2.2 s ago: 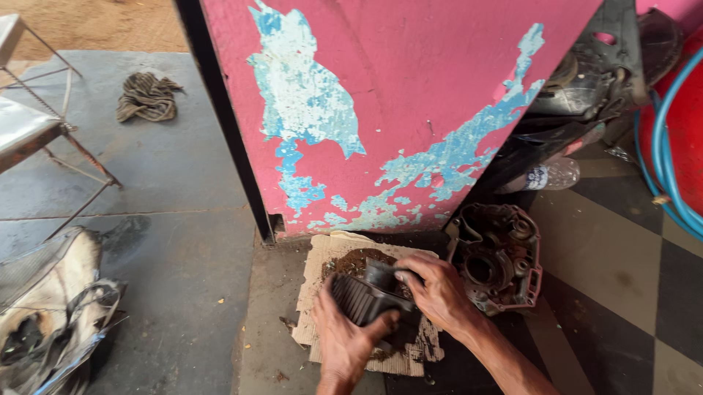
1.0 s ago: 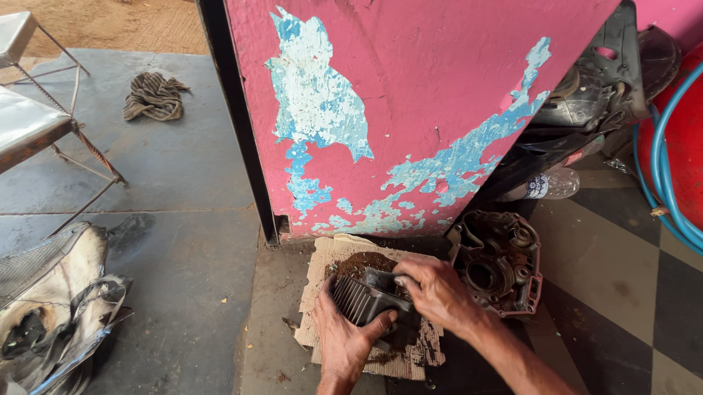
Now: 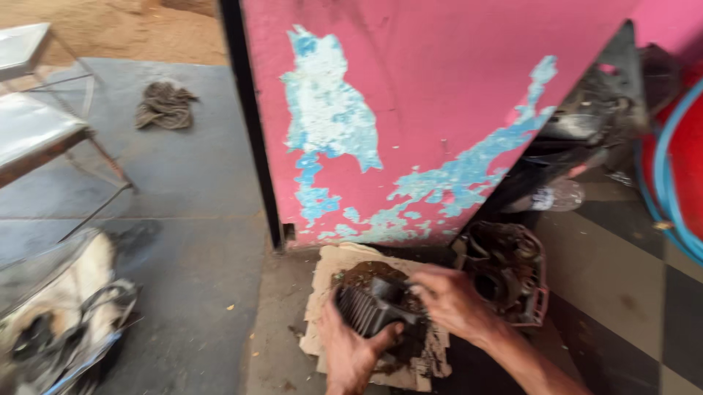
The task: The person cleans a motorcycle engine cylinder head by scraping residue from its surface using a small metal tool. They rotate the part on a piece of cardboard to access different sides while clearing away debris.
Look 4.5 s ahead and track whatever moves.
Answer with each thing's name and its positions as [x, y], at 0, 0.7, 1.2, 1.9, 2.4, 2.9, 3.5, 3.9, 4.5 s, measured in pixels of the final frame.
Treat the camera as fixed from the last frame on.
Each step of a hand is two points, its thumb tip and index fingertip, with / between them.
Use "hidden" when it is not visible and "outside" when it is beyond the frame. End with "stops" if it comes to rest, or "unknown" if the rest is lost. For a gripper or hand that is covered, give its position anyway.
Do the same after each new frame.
small metal scraper blade: [408, 284] [386, 284] [385, 281] [389, 294] [390, 290] [390, 280] [394, 288] [397, 291] [398, 283]
right hand: [413, 285]/[409, 277] [399, 290]/[400, 292] [400, 282]/[402, 283] [397, 296]/[397, 297] [397, 296]/[396, 296] [404, 290]/[403, 291] [404, 296]/[397, 293] [407, 297]/[405, 302] [409, 290]/[409, 289]

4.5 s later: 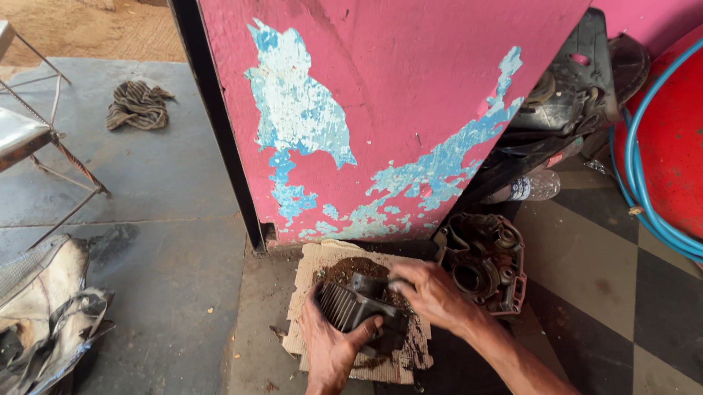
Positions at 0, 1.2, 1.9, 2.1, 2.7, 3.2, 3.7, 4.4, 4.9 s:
small metal scraper blade: [383, 280] [382, 281] [386, 270] [372, 279] [370, 289] [371, 290] [374, 291] [369, 273] [366, 274]
right hand: [395, 286]/[395, 285] [397, 285]/[396, 282] [399, 278]/[396, 272] [384, 287]/[387, 284] [382, 294]/[382, 295] [381, 297]/[381, 294] [386, 297]/[382, 294] [378, 282]/[379, 275] [378, 282]/[382, 277]

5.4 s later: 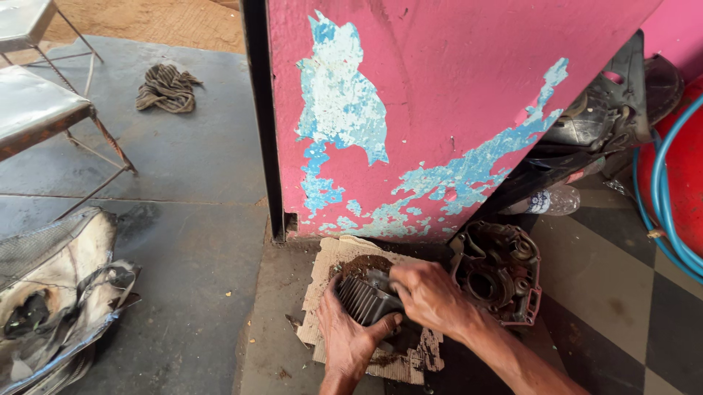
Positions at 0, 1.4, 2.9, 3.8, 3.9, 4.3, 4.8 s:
small metal scraper blade: [384, 281] [385, 275] [387, 276] [376, 282] [378, 279] [408, 257] [400, 271]
right hand: [396, 284]/[400, 287] [396, 280]/[399, 282] [406, 281]/[410, 285] [391, 286]/[393, 287] [393, 283]/[395, 284] [420, 268]/[419, 268] [408, 280]/[405, 284]

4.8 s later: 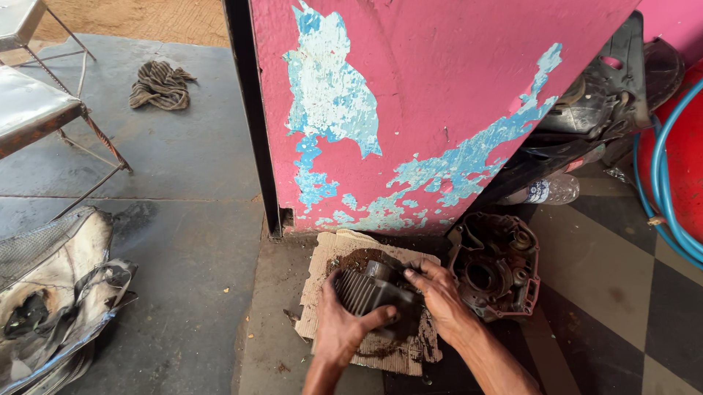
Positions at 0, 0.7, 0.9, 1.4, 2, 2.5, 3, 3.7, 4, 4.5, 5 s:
finned engine cylinder head: [375, 293] [375, 286] [372, 283] [361, 281] [353, 284] [368, 286] stops
small metal scraper blade: [398, 264] [393, 250] [391, 249] [375, 258] [372, 255] [387, 261] [378, 261] [380, 270] [378, 265] stops
left hand: [393, 315]/[334, 271] [399, 316]/[334, 252] [396, 312]/[336, 256] [386, 307]/[323, 254] [383, 315]/[311, 260] [388, 319]/[333, 260] stops
right hand: [406, 273]/[403, 277] [400, 260]/[397, 262] [405, 254]/[400, 253] [389, 266]/[386, 257] [387, 265]/[386, 258] [398, 269]/[398, 259] [395, 266]/[387, 254] [393, 273]/[386, 263] [392, 272]/[382, 264] [394, 268]/[390, 255] [398, 268]/[389, 259]

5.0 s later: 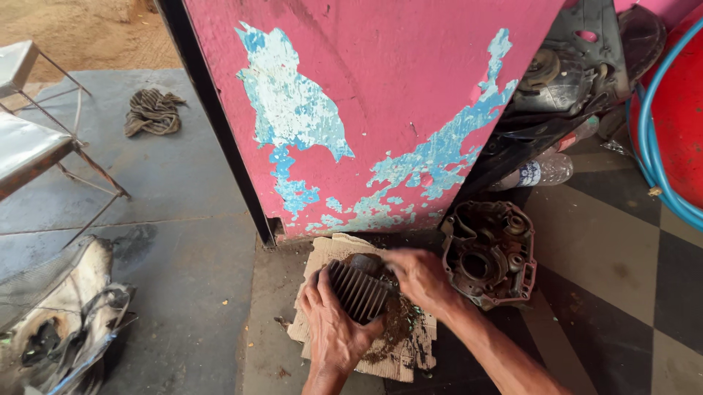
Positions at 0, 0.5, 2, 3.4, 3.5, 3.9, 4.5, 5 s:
small metal scraper blade: [376, 259] [387, 270] [374, 259] [375, 262] [373, 257] [375, 258] [367, 268] [372, 264]
right hand: [394, 265]/[384, 257] [399, 276]/[391, 268] [390, 265]/[384, 253] [387, 268]/[382, 257] [389, 262]/[384, 253] [385, 262]/[380, 254] [377, 270]/[373, 262] [388, 268]/[383, 270]

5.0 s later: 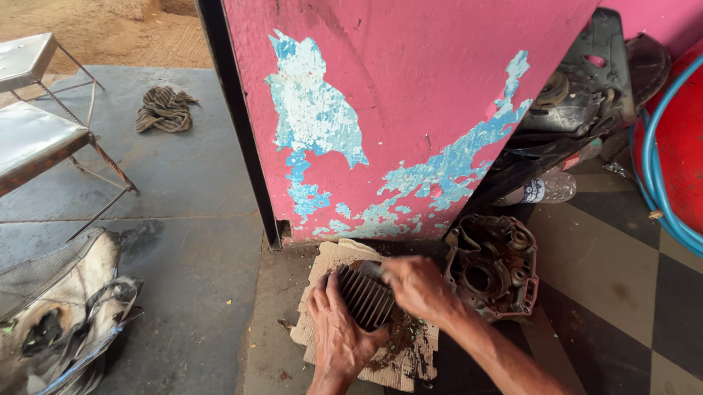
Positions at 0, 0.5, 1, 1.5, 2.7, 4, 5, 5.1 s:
right hand: [391, 276]/[386, 277] [391, 270]/[387, 269] [390, 270]/[388, 262] [385, 279]/[382, 269] [389, 275]/[389, 265] [388, 283]/[385, 279] stops

